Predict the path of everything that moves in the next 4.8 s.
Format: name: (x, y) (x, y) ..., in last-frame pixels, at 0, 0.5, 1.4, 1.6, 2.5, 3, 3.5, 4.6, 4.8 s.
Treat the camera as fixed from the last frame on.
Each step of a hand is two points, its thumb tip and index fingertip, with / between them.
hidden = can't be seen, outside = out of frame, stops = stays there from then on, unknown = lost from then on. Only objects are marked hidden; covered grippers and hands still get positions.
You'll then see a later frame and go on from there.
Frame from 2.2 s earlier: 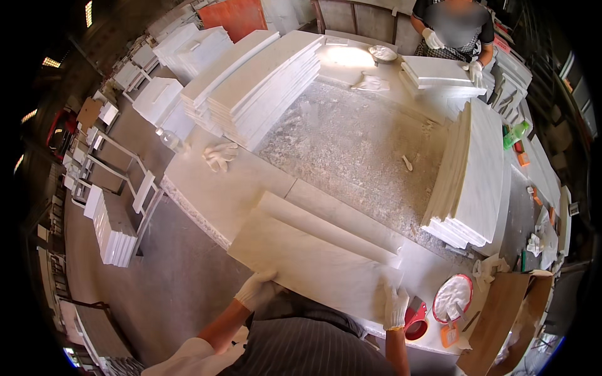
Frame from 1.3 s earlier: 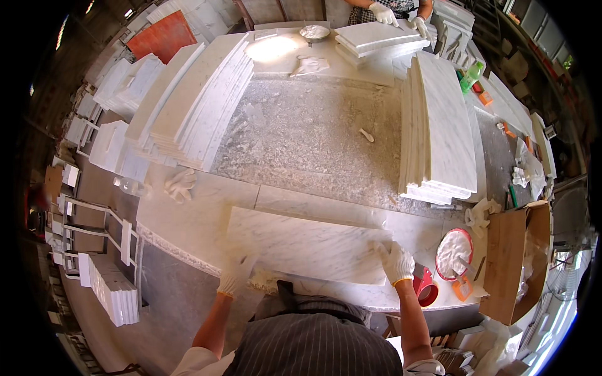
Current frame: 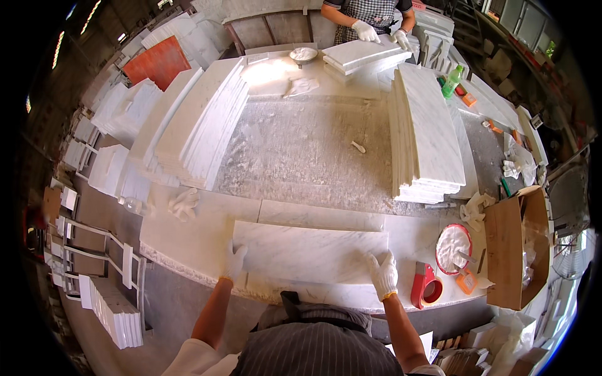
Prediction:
clear plastic film: hidden (313, 234) (304, 217) (307, 218) (304, 259) (312, 259) stops
left hand: (245, 248)/(240, 242) (242, 238)/(241, 239) (251, 217)/(247, 218) (246, 218)/(245, 217) (218, 260)/(213, 259) (346, 280)/(356, 262) (357, 285)/(362, 274) (360, 297)/(374, 287) (361, 294)/(371, 288)
right hand: (369, 257)/(389, 251) (379, 229)/(386, 238) (385, 220)/(382, 218) (389, 233)/(385, 233) (376, 283)/(377, 279) (379, 284)/(380, 280) (386, 288)/(388, 281) (394, 277)/(397, 274) (368, 263)/(377, 244)

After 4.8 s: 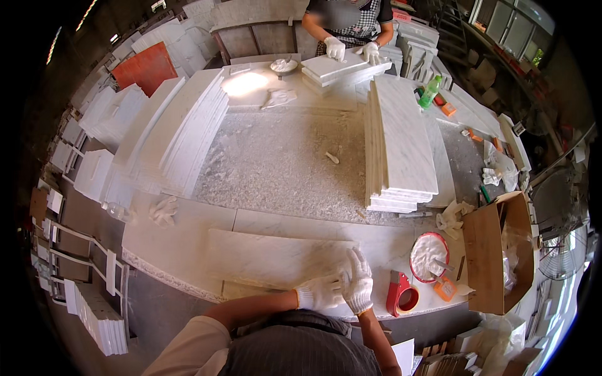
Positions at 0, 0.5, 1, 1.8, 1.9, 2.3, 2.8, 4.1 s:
left hand: (337, 301)/(348, 296) (335, 305)/(344, 303) (349, 284)/(357, 282) (423, 201)/(435, 188) (424, 203)/(433, 190) (389, 246)/(402, 234) (332, 271)/(335, 260) (330, 277)/(336, 264)
right hand: (342, 271)/(351, 252) (347, 264)/(353, 248) (344, 262)/(350, 246) (342, 267)/(351, 249) (341, 268)/(350, 249) (340, 270)/(348, 253) (442, 204)/(454, 191) (442, 179)/(456, 176)

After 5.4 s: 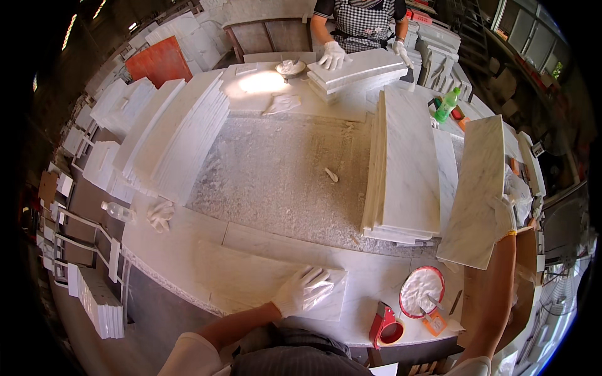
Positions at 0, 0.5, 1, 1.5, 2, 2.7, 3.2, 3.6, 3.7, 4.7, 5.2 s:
white marble tile: (476, 193) (494, 224) (226, 254) (210, 278) (229, 286) (234, 281) (250, 284) (262, 282) stops
left hand: (320, 296)/(331, 285) (338, 315)/(347, 301) (336, 329)/(351, 313) (336, 330)/(353, 314) (325, 335)/(336, 325) (324, 339)/(333, 331) (274, 339)/(287, 331) (198, 252)/(192, 243) (200, 248)/(199, 243) (202, 250)/(196, 244) (208, 249)/(206, 251)
right hand: (491, 197)/(487, 193) (521, 285)/(520, 255) (290, 287)/(291, 278) (268, 280)/(262, 269) (277, 300)/(259, 289) (273, 303)/(261, 287) (282, 313)/(286, 295) (331, 297)/(344, 294) (331, 296)/(345, 293) (330, 296)/(345, 292) (336, 295)/(344, 291)

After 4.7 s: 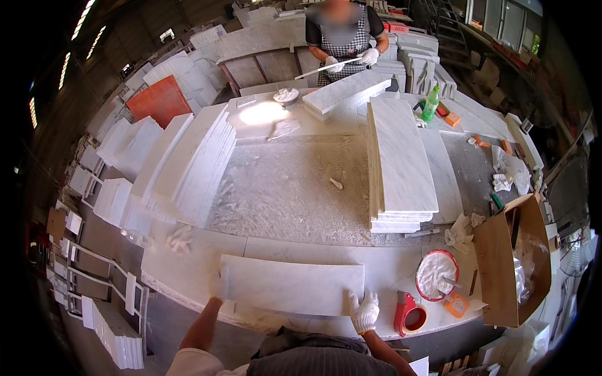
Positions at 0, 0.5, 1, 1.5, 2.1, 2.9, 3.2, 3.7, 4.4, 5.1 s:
white marble tile: (293, 287) (290, 285) (286, 284) (296, 275) stops
white cardboard box: (420, 367) (420, 367) (420, 367) (420, 367) (420, 367) (420, 367) (420, 367) (420, 367) outside outside
left hand: (224, 267)/(218, 263) (231, 266)/(229, 269) (233, 266)/(230, 273) (234, 261)/(233, 259) (228, 249)/(226, 241) (295, 293)/(306, 277) (295, 292)/(306, 277) (294, 291)/(308, 278) (312, 354)/(326, 344) outside/(299, 375)
right hand: (351, 294)/(365, 290) (356, 291)/(364, 288) (365, 286)/(369, 287) (322, 347)/(325, 344) (305, 358)/(301, 359) outside outside outside outside outside

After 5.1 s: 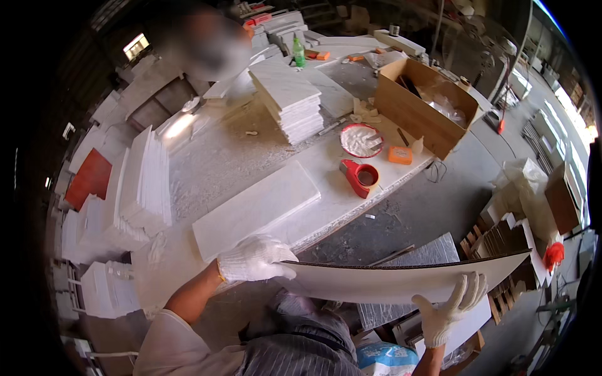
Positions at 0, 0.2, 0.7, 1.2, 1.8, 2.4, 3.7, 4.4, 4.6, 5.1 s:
white cardboard box: (400, 283) (308, 255) (220, 216) (235, 209) (229, 221) (236, 217) (219, 225) (232, 217) (234, 220) (229, 204)
left hand: (293, 275)/(295, 262) (209, 274)/(203, 264) (183, 248)/(174, 237) (227, 248)/(218, 237) (226, 252)/(213, 253) (221, 218)/(207, 193) (190, 248)/(180, 223) (192, 247)/(182, 233) (192, 252)/(182, 239) (182, 229)/(172, 209)
right hand: (424, 294)/(464, 274) (382, 256)/(411, 215) (277, 209)/(267, 201) (263, 225)/(255, 209) (268, 228)/(261, 216) (247, 191)/(247, 189) (245, 224)/(231, 209) (290, 188)/(271, 162) (299, 193)/(287, 175) (277, 170)/(265, 151)

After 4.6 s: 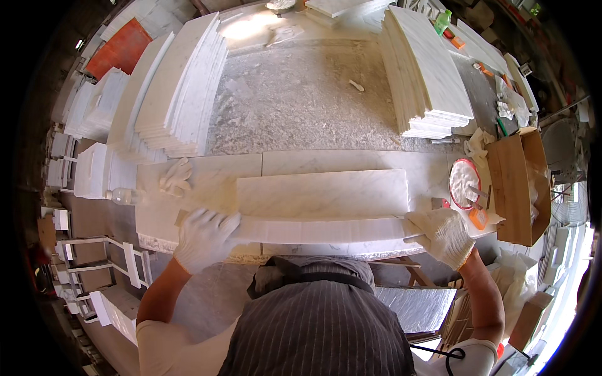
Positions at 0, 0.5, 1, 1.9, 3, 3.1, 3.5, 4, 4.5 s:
white cardboard box: (322, 230) (323, 204) (316, 203) (320, 210) (304, 206) (304, 205) (300, 208) (318, 190) (358, 138)
left hand: (243, 242)/(233, 220) (242, 216)/(234, 184) (260, 201)/(272, 180) (281, 218)/(283, 192) (216, 215)/(218, 174) (202, 220)/(203, 186) (212, 225)/(204, 194) (220, 197)/(213, 187) (288, 130)/(282, 110)
right hand: (411, 242)/(412, 213) (414, 214)/(418, 186) (423, 200)/(419, 196) (368, 224)/(372, 204) (399, 216)/(404, 197) (398, 214)/(404, 195) (398, 214)/(404, 195) (413, 205)/(419, 187) (446, 140)/(450, 122)

